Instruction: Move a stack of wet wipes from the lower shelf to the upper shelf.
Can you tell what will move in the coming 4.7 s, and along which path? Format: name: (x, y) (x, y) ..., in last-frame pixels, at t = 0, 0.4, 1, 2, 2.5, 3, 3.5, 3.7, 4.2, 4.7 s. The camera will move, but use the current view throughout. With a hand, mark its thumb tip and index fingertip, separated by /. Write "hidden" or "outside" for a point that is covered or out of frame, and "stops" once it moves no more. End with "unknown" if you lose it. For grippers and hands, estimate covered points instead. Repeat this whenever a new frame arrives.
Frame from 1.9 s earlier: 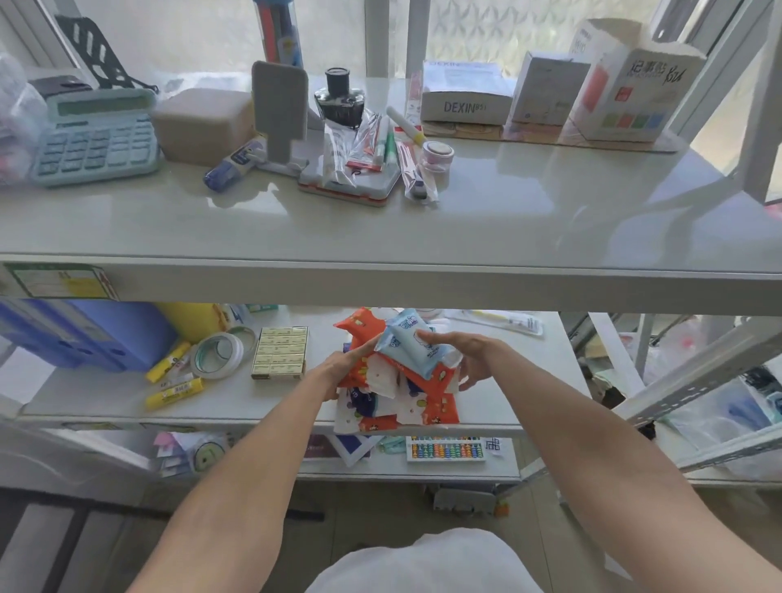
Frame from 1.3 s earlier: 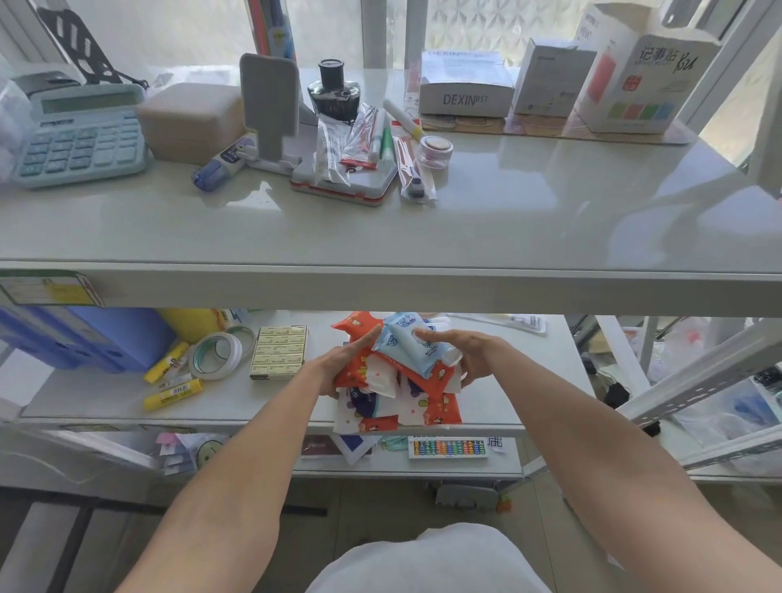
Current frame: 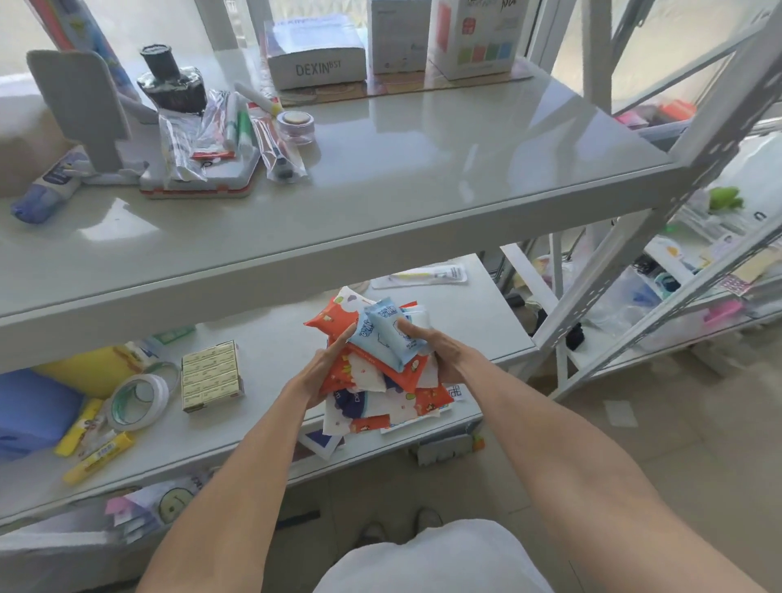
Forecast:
light blue small wipes pack: (379, 339) (430, 347) (690, 535) outside outside outside outside outside outside outside
light blue small wipes pack: (396, 324) (452, 338) (725, 548) outside outside outside outside outside outside outside
purple and white wipes pack: (417, 320) (475, 342) (764, 584) outside outside outside outside outside outside outside
purple and white wipes pack: (363, 403) (390, 406) (591, 531) outside outside outside outside outside outside outside
orange and white wipes pack: (381, 355) (426, 367) (675, 550) outside outside outside outside outside outside outside
orange and white wipes pack: (349, 370) (390, 370) (622, 503) outside outside outside outside outside outside outside
orange and white wipes pack: (419, 399) (450, 422) outside outside outside outside outside outside outside outside
orange and white wipes pack: (360, 423) (384, 423) (552, 523) (745, 554) outside outside outside outside outside outside
left hand: (363, 330)/(365, 343) (418, 337)/(418, 356) (698, 513)/(639, 491) outside outside outside outside outside outside outside
right hand: (393, 326)/(388, 346) (450, 341)/(434, 351) (737, 560)/(683, 532) outside outside outside outside outside outside outside

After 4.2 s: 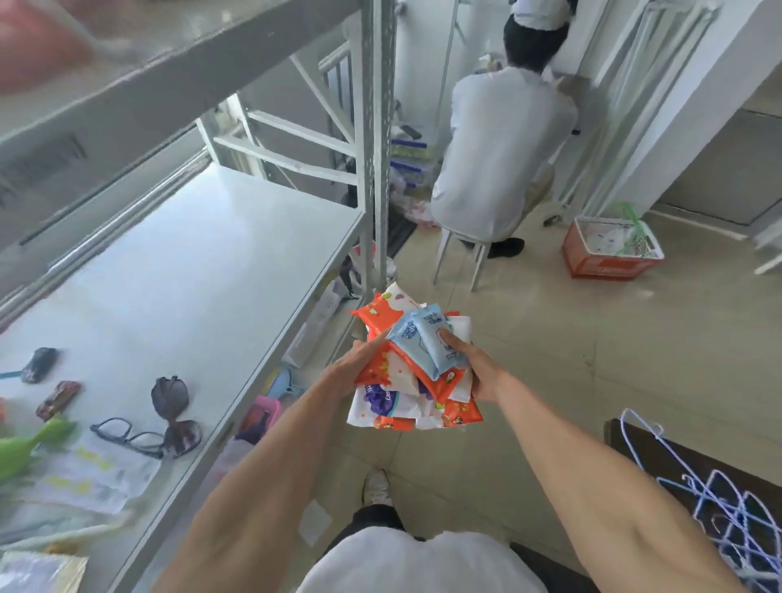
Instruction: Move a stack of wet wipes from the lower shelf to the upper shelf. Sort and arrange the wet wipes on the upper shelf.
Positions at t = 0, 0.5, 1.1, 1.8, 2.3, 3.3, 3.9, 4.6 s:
light blue small wipes pack: (419, 344) (285, 267) (188, 291) (177, 290) (176, 282) (178, 280) (180, 288) (197, 266)
light blue small wipes pack: (436, 331) (297, 248) (195, 269) (198, 262) (210, 261) (210, 261) (226, 262) (233, 250)
purple and white wipes pack: (458, 330) (309, 226) (206, 231) (209, 228) (215, 230) (281, 230) (282, 218) (282, 218)
purple and white wipes pack: (391, 401) (283, 297) (221, 289) stops
orange and white wipes pack: (419, 358) (284, 249) (200, 245) (199, 243) (196, 215) stops
orange and white wipes pack: (384, 368) (270, 294) (197, 312) (186, 312) (182, 310) (173, 306) stops
orange and white wipes pack: (450, 411) (347, 307) (266, 298) stops
orange and white wipes pack: (386, 422) (295, 329) (238, 327) stops
left hand: (402, 335)/(388, 355) (266, 262)/(277, 283) (157, 289)/(183, 324) (132, 290)/(130, 310) (177, 253)/(128, 284) (223, 253)/(154, 278) (194, 270)/(161, 281) (215, 240)/(174, 257)
right hand: (435, 336)/(426, 343) (292, 241)/(294, 261) (188, 254)/(197, 266) (189, 246)/(191, 244) (205, 239)/(203, 246) (285, 225)/(295, 231) (224, 265)/(226, 251) (226, 236)/(238, 251)

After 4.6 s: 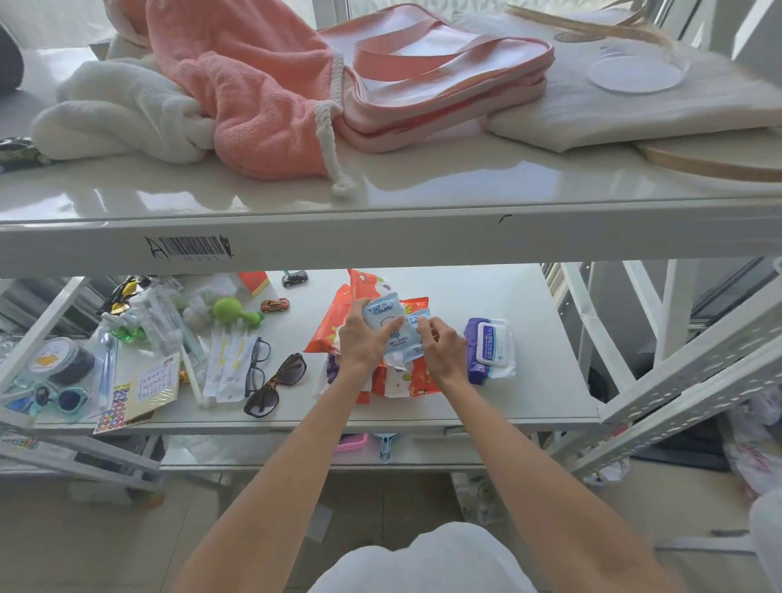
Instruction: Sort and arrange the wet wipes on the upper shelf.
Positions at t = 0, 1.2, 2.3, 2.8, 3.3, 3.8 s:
light blue small wipes pack: (385, 318) (411, 309) hidden (409, 321) (406, 323) (416, 327)
purple and white wipes pack: (332, 369) (347, 361) (412, 320) (551, 357) (533, 339) (546, 325)
orange and white wipes pack: (371, 300) (370, 309) (369, 330) stops
left hand: (402, 318)/(372, 301) (356, 348)/(343, 356) (417, 328)/(402, 327) (426, 321)/(387, 322) (422, 327)/(383, 323) (402, 329)/(402, 341)
right hand: (424, 319)/(421, 336) (353, 323)/(400, 296) (436, 303)/(434, 324) (547, 351)/(556, 357) (517, 337)/(531, 336) (412, 327)/(425, 337)

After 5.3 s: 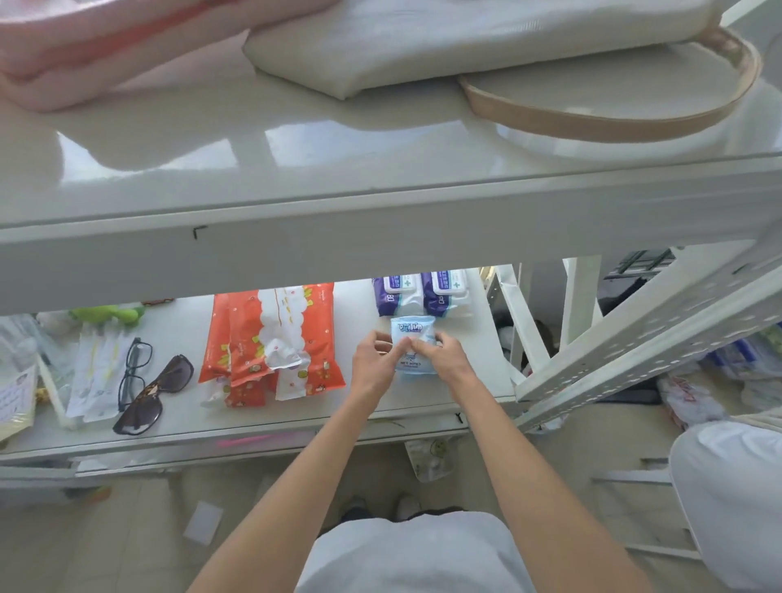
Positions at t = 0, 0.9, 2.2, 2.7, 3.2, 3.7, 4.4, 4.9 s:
light blue small wipes pack: (413, 342) (354, 386) (275, 389) stops
orange and white wipes pack: (266, 333) (266, 333) (282, 336) (289, 339) (346, 328) (287, 345) (303, 345) (313, 342)
orange and white wipes pack: (220, 336) (220, 336) (218, 325) (251, 329) (250, 345) (177, 364) (182, 370) (174, 374)
orange and white wipes pack: (238, 393) (238, 393) (238, 393) (238, 393) (238, 393) (163, 429) (156, 446) (158, 447)
left hand: (410, 338)/(396, 345) (351, 355)/(356, 347) (251, 345)/(256, 357) (263, 355)/(236, 342) (255, 364)/(244, 366) (174, 377)/(187, 365) (184, 386)/(186, 364) (176, 387)/(179, 367)
right hand: (408, 338)/(414, 339) (402, 343)/(412, 330) (268, 334)/(305, 349) (262, 338)/(317, 344) (326, 325)/(350, 322) (276, 341)/(292, 334) (307, 326)/(329, 324) (295, 333)/(331, 325)

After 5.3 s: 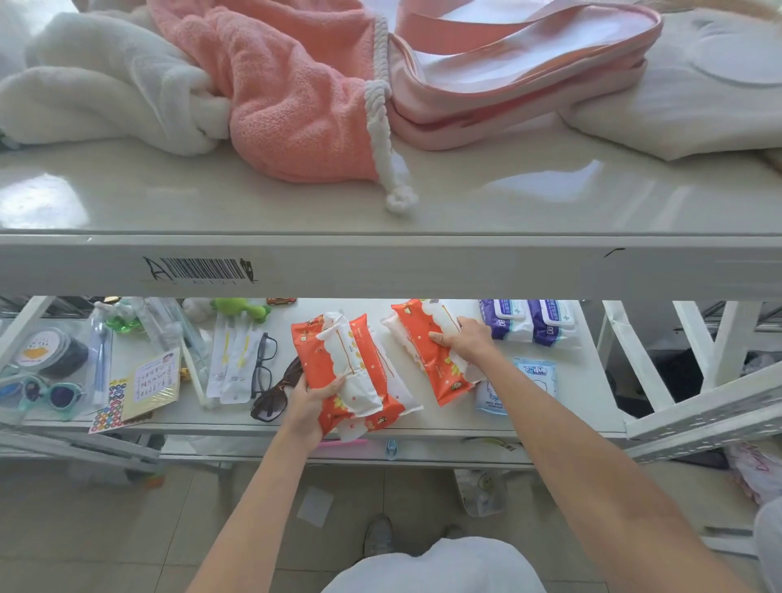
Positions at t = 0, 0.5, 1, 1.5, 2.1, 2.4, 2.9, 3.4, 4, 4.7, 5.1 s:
orange and white wipes pack: (437, 348) (435, 358) (477, 349) (449, 362) (419, 365) (414, 409) stops
orange and white wipes pack: (336, 366) (348, 356) (327, 357) (324, 373) (349, 354) (388, 345) (430, 355) (422, 348) (418, 349) (430, 358) (431, 358)
orange and white wipes pack: (381, 373) (381, 373) (381, 373) (381, 373) (381, 373) (352, 370) (367, 365) (376, 354) (375, 353) (382, 344) (366, 352)
left hand: (348, 380)/(339, 363) (356, 369)/(349, 356) (333, 373)/(333, 357) (334, 385)/(327, 367) (356, 365)/(340, 357) (379, 352)/(374, 354) (375, 369)/(368, 368) (374, 364)/(353, 339) (355, 369)/(355, 355) (381, 332)/(368, 339) (358, 348)/(348, 362)
right hand: (428, 332)/(457, 325) (424, 346)/(439, 342) (476, 331)/(481, 329) (443, 349)/(446, 349) (424, 335)/(433, 329) (383, 327)/(397, 339) (433, 339)/(443, 349) (422, 332)/(447, 337) (418, 356)/(451, 359) (444, 305)/(452, 314) (429, 364)/(450, 371)

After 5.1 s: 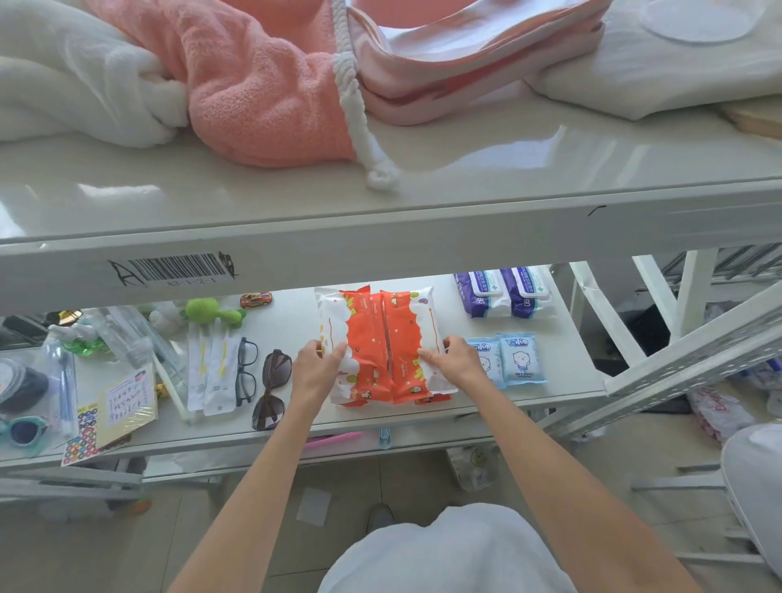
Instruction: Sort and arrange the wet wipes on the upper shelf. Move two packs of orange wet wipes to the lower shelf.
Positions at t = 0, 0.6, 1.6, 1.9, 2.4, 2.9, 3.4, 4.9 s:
orange and white wipes pack: (417, 342) (439, 328) (420, 343) (414, 345) (414, 341) (415, 343) (420, 359) outside
orange and white wipes pack: (352, 344) (355, 347) (358, 349) (357, 349) (357, 345) (359, 345) (360, 360) outside
left hand: (342, 341)/(334, 357) (339, 345)/(321, 332) (337, 347)/(324, 332) (343, 342)/(341, 343) (355, 335)/(348, 339) (353, 327)/(351, 337) (368, 347)/(372, 353) outside
right hand: (415, 349)/(437, 353) (447, 324)/(460, 316) (416, 340)/(425, 334) (419, 329)/(435, 328) (419, 337)/(420, 331) (429, 324)/(429, 352) (399, 348)/(398, 356) outside

